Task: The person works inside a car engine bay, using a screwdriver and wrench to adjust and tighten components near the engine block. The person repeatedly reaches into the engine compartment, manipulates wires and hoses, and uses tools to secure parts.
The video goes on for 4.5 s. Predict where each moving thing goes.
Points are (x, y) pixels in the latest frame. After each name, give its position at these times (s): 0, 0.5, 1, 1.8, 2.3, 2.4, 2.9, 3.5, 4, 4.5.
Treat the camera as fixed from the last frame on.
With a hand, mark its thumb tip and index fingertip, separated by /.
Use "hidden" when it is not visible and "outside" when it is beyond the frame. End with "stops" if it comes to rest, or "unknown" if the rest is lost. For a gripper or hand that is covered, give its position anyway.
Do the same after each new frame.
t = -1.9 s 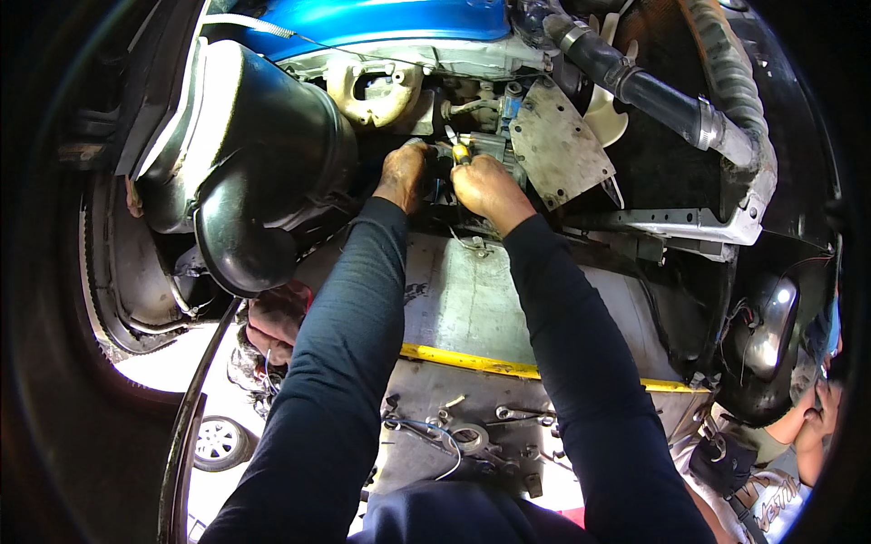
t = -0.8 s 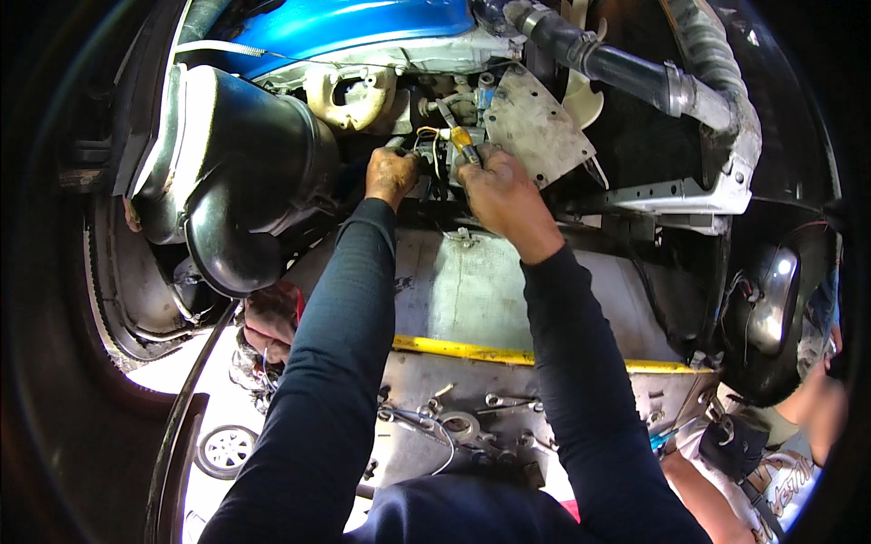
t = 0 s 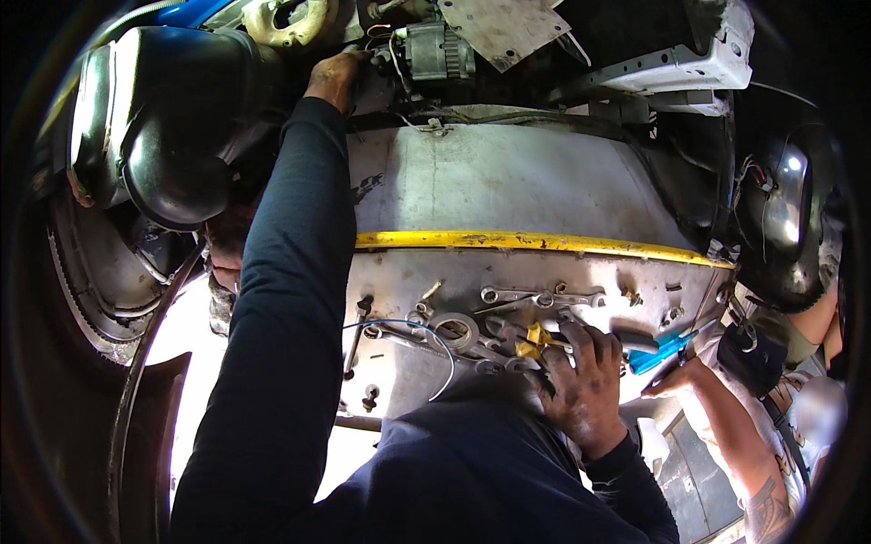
roll of black electrical tape: (452, 333) (474, 336) (396, 54) (405, 53) (393, 55) (390, 58) (377, 54) (389, 54) (352, 41) (355, 44)
left hand: (366, 63)/(368, 59) (368, 55)/(366, 64) (360, 52)/(353, 51) (379, 58)/(370, 61) (369, 52)/(369, 46) (348, 58)/(345, 56) (347, 58)/(357, 55) (361, 57)/(357, 55) (373, 48)/(360, 66) (359, 49)/(349, 53)
right hand: (538, 373)/(550, 348) (484, 362)/(479, 332) (395, 66)/(399, 67) (403, 62)/(408, 49) (409, 55)/(415, 55) (403, 61)/(402, 62) (377, 52)/(378, 60) (385, 31)/(382, 46) (383, 41)/(372, 42) (386, 60)/(384, 51)

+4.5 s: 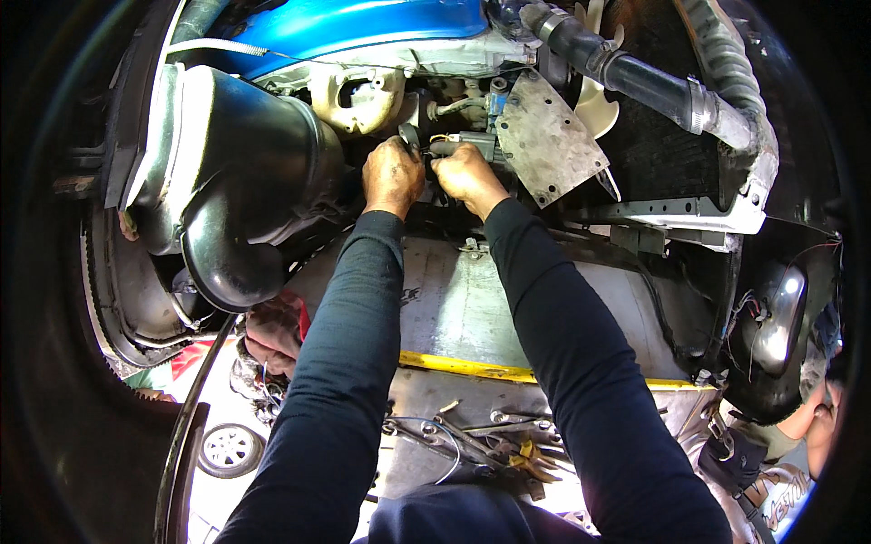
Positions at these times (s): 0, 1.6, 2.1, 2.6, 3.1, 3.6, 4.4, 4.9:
roll of black electrical tape: (410, 140) (429, 163) (408, 134) (433, 159) (427, 160) (425, 153) (419, 157) (438, 160)
right hand: (435, 163)/(434, 151) (424, 155)/(437, 165) (436, 140)/(423, 131) (429, 158)/(448, 157) (452, 148)/(450, 138) (428, 157)/(428, 154) (418, 152)/(414, 156) (428, 174)/(424, 169)

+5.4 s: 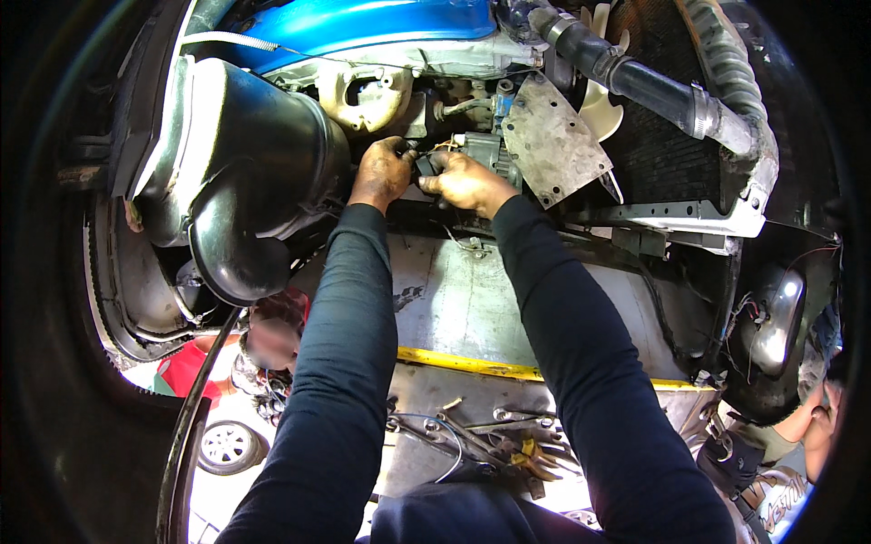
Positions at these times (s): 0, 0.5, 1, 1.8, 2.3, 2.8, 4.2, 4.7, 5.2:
roll of black electrical tape: (426, 169) (401, 145) (429, 167) (431, 174) (434, 164) (441, 166) (440, 162) (449, 167) (443, 171)
left hand: (414, 151)/(402, 143) (410, 145)/(395, 156) (406, 163)/(398, 158) (409, 160)/(403, 157) (411, 155)/(399, 160) (427, 165)/(414, 166) (420, 151)/(414, 170) (426, 144)/(421, 143) (417, 158)/(412, 153)
right hand: (421, 181)/(428, 172) (431, 153)/(424, 150) (419, 169)/(426, 178) (427, 155)/(424, 163) (418, 177)/(418, 184) (427, 180)/(432, 180) (451, 154)/(458, 164) (447, 170)/(444, 173) (440, 171)/(440, 180)

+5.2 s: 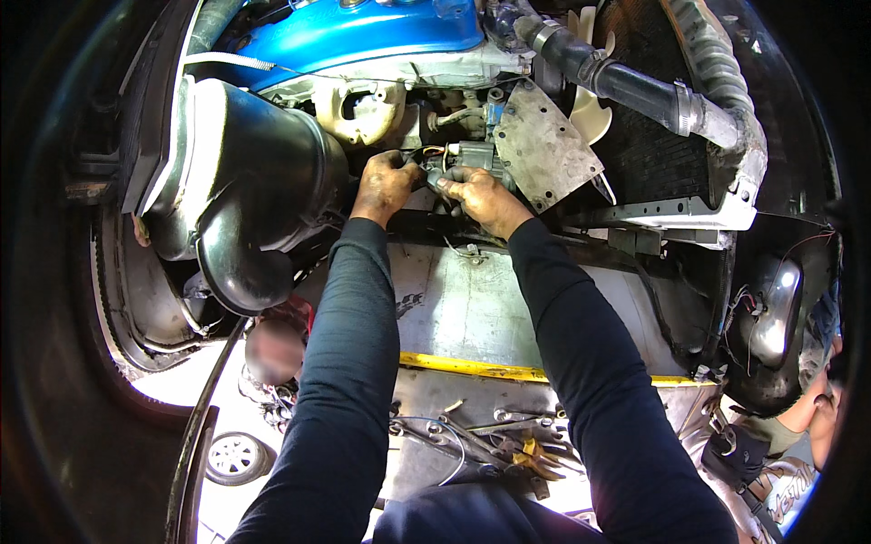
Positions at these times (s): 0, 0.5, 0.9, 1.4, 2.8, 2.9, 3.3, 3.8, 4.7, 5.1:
roll of black electrical tape: (438, 181) (425, 179) (427, 175) (412, 147) (433, 151) (414, 136) (429, 164) (415, 146) (432, 158) (437, 156)
left hand: (413, 169)/(408, 163) (399, 161)/(405, 167) (408, 167)/(401, 164) (414, 167)/(406, 166) (409, 159)/(399, 148) (412, 165)/(407, 155) (413, 152)/(404, 147) (419, 165)/(414, 153) (410, 154)/(395, 143) (409, 151)/(400, 143)
right hand: (436, 180)/(436, 189) (422, 174)/(426, 190) (426, 169)/(424, 179) (432, 140)/(420, 140) (440, 139)/(448, 146) (440, 133)/(442, 140) (425, 177)/(432, 179) (442, 150)/(438, 146) (427, 169)/(435, 153) (424, 164)/(433, 156)

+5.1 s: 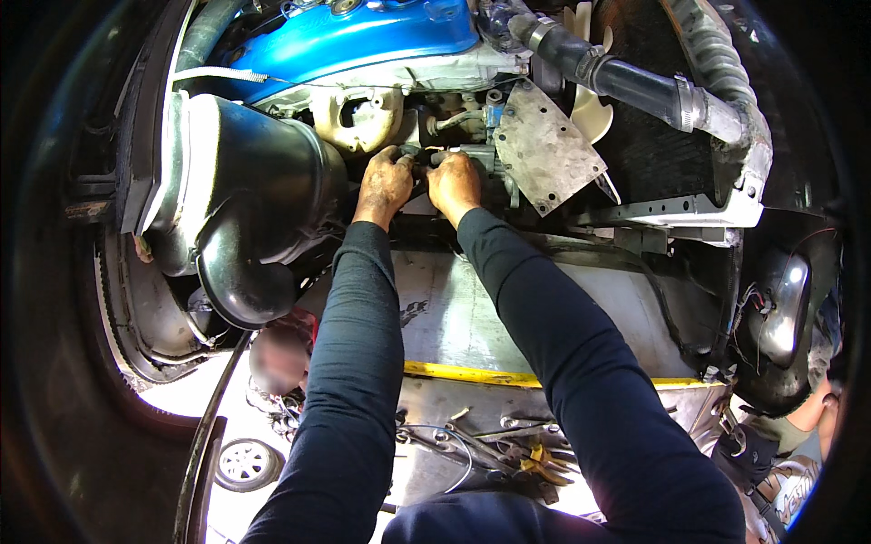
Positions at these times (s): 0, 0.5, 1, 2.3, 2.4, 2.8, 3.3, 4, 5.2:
roll of black electrical tape: (438, 160) (432, 179) (431, 168) (442, 179) (444, 175) (476, 189) (486, 154) (477, 198) (522, 350)
short piece of dark wire: hidden hidden hidden hidden hidden hidden hidden (388, 322) (485, 372)
left hand: (409, 157)/(400, 149) (417, 174)/(405, 166) (412, 167)/(400, 158) (429, 167)/(414, 173) (432, 166)/(418, 170) (431, 176)/(419, 176) (426, 166)/(422, 182) (362, 304)/(383, 280) (473, 391)/(480, 362)
right hand: (425, 169)/(434, 161) (422, 182)/(431, 179) (425, 165)/(433, 162) (432, 187)/(439, 178) (433, 181)/(437, 180) (477, 163)/(464, 165) (471, 154)/(470, 157) (480, 179)/(466, 175) (496, 379)/(497, 350)

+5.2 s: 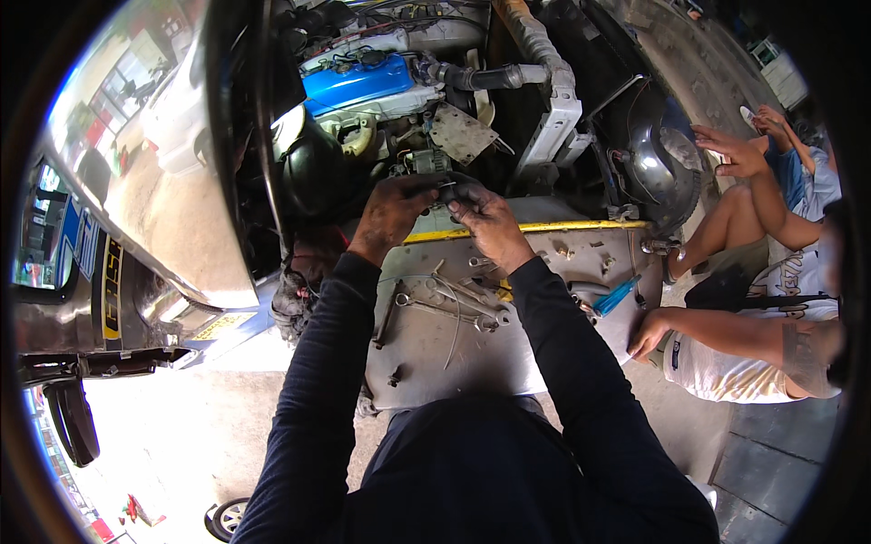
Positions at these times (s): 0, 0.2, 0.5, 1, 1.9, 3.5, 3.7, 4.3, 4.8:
yellow-handled pliers: (506, 290) (506, 290) (506, 290) (506, 290) (506, 290) (506, 290) (508, 291) (461, 318) (444, 314)
roll of black electrical tape: (461, 197) (453, 207) (445, 198) (439, 196) (418, 166) (483, 346) stops
short piece of dark wire: (440, 186) (431, 192) (420, 192) hidden hidden hidden hidden (383, 303) (396, 311)
left hand: (436, 194)/(437, 189) (430, 197)/(430, 189) (423, 197)/(422, 192) (421, 193)/(415, 189) (412, 176)/(407, 173) (321, 281)/(315, 266) (331, 317)/(330, 313) (378, 312)/(382, 311) (395, 319)/(402, 322)
right hand: (449, 203)/(447, 194) (452, 205)/(448, 202) (438, 212)/(438, 196) (424, 202)/(430, 185) (420, 168)/(406, 164) (477, 363)/(476, 332) (515, 311)/(527, 286) (473, 339)/(478, 318) (458, 327)/(461, 303)

